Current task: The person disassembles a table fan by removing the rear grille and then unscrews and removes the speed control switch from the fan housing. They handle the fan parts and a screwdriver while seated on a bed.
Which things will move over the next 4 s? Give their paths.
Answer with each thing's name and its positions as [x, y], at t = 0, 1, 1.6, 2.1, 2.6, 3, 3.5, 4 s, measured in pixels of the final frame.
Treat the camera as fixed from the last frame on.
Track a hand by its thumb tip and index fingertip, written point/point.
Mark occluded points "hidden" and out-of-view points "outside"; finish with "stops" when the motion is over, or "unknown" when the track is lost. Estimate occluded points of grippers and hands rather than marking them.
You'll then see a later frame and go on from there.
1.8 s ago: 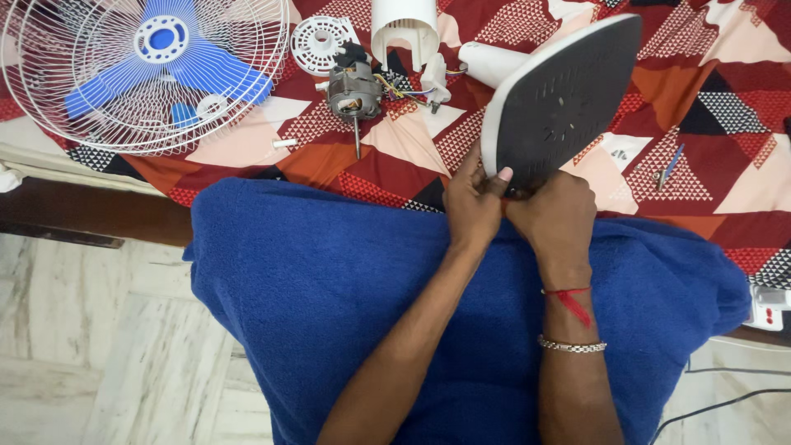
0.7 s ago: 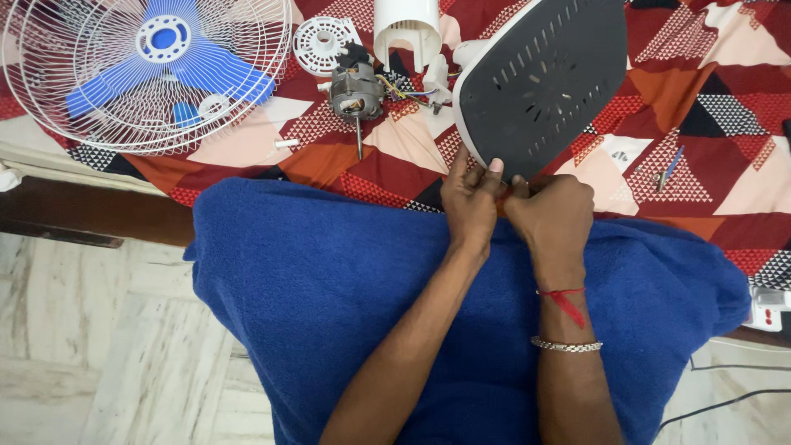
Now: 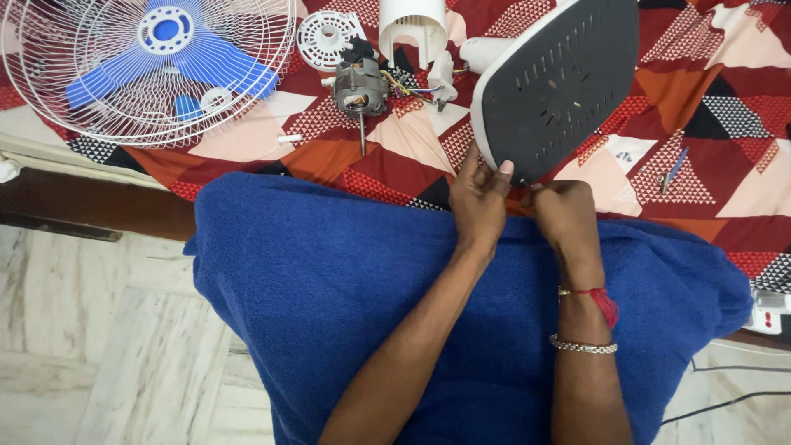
left hand: [512, 166]/[489, 130] [510, 165]/[486, 131] [502, 162]/[481, 132] [504, 164]/[481, 130] [498, 158]/[474, 128] [509, 165]/[486, 130] stops
right hand: [536, 185]/[529, 198] [539, 191]/[531, 201] [528, 185]/[528, 180] [523, 189]/[529, 187] [529, 190]/[525, 203] [535, 181]/[522, 203] [525, 186]/[531, 192] [528, 185]/[524, 202]

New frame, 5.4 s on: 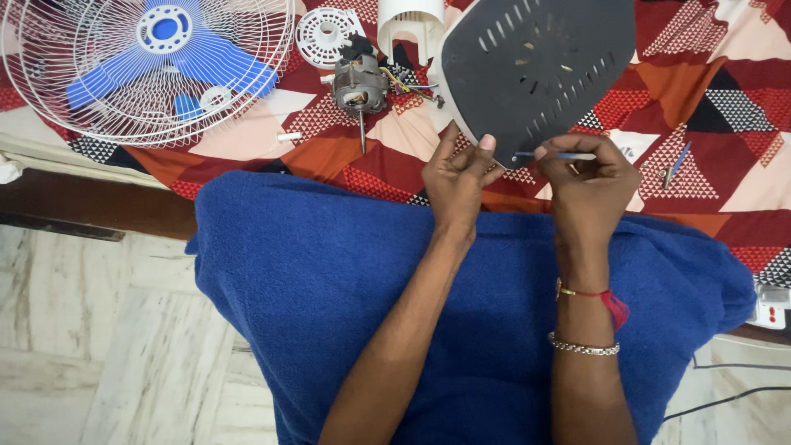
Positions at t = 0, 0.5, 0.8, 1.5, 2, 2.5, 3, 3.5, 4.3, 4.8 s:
fan base with dark vented bottom plate: [538, 64] [525, 52] [523, 53] [524, 54] [526, 55] [532, 58] [516, 53] [531, 57] stops
small blue screwdriver: [559, 156] [550, 144] [540, 147] hidden hidden hidden [538, 147] [539, 150] [537, 152] hidden
left hand: [491, 140]/[469, 114] [483, 131]/[450, 113] [482, 130]/[454, 113] [483, 130]/[455, 114] [484, 132]/[463, 110] [486, 132]/[459, 113] [475, 128]/[456, 112] [486, 133]/[458, 115] [483, 131]/[461, 110] [483, 131]/[463, 111]
right hand: [542, 150]/[552, 143] [555, 135]/[557, 119] [557, 138]/[556, 137] [545, 143]/[541, 142] [537, 142]/[539, 125] [540, 151]/[540, 149] [531, 150]/[534, 124] [558, 145]/[555, 135] [557, 153]/[569, 146] [537, 142]/[556, 135]

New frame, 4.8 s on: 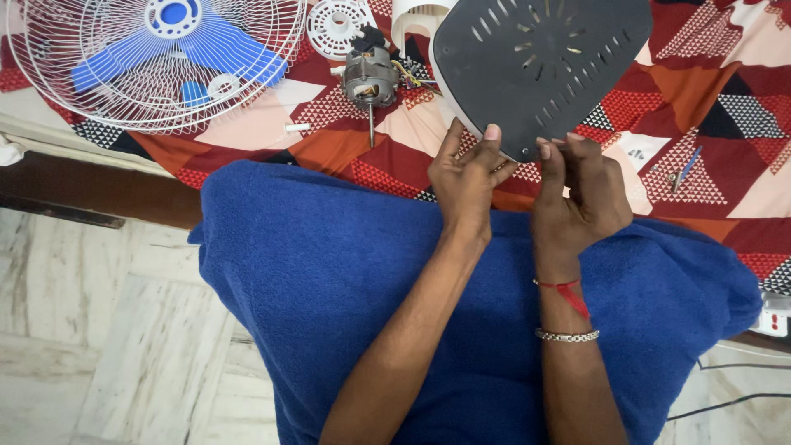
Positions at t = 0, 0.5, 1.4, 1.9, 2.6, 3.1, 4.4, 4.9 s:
left hand: [495, 130]/[475, 109] [503, 133]/[491, 112] [495, 132]/[463, 117] [489, 130]/[470, 113] stops
right hand: [550, 142]/[571, 135] [533, 162]/[526, 152] [567, 144]/[568, 146] [550, 142]/[557, 130] [539, 139]/[564, 125] [545, 147]/[611, 113] [549, 145]/[567, 129] [567, 139]/[567, 123]

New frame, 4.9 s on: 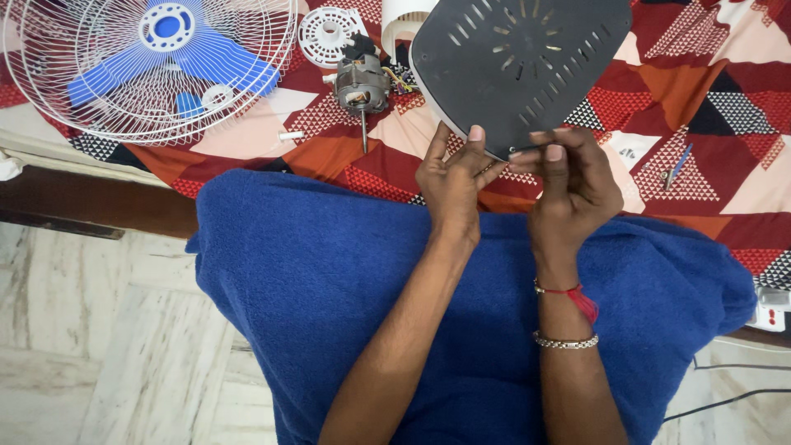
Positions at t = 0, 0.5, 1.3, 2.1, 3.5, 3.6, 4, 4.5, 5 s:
right hand: [555, 140]/[555, 125] [550, 138]/[567, 121] [540, 136]/[553, 117] [538, 139]/[562, 121] [562, 142]/[557, 126] [561, 138]/[559, 125] [554, 133]/[566, 116] [552, 136]/[555, 125] [556, 143]/[576, 114]

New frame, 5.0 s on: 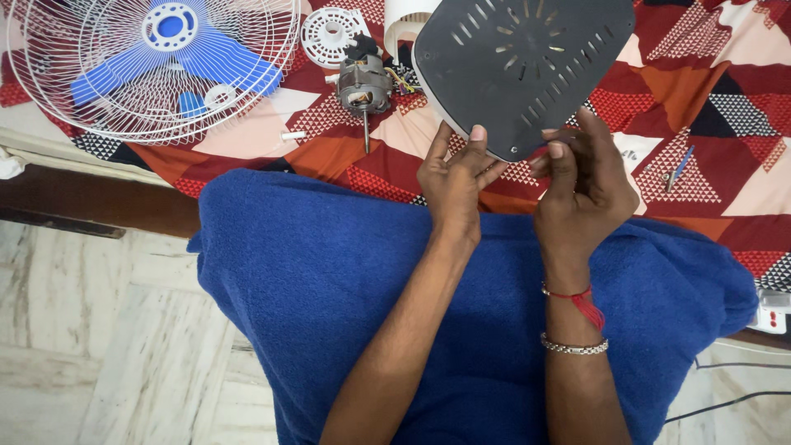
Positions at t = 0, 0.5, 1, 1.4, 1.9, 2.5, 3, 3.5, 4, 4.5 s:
right hand: [558, 143]/[578, 114] [558, 140]/[558, 132] [552, 134]/[572, 120] [556, 136]/[565, 119] [551, 136]/[565, 114] [558, 144]/[562, 130] [556, 136]/[577, 107] [541, 135]/[559, 117] [544, 141]/[548, 126] [547, 135]/[576, 108]

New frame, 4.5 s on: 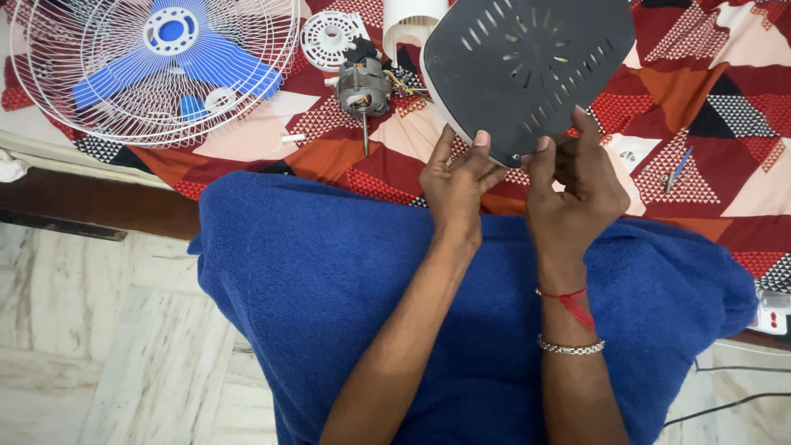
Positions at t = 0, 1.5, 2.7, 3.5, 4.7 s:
right hand: [547, 135]/[576, 108] [513, 152]/[516, 140] [640, 132]/[649, 124] [626, 144]/[627, 130] [569, 119]/[567, 131]

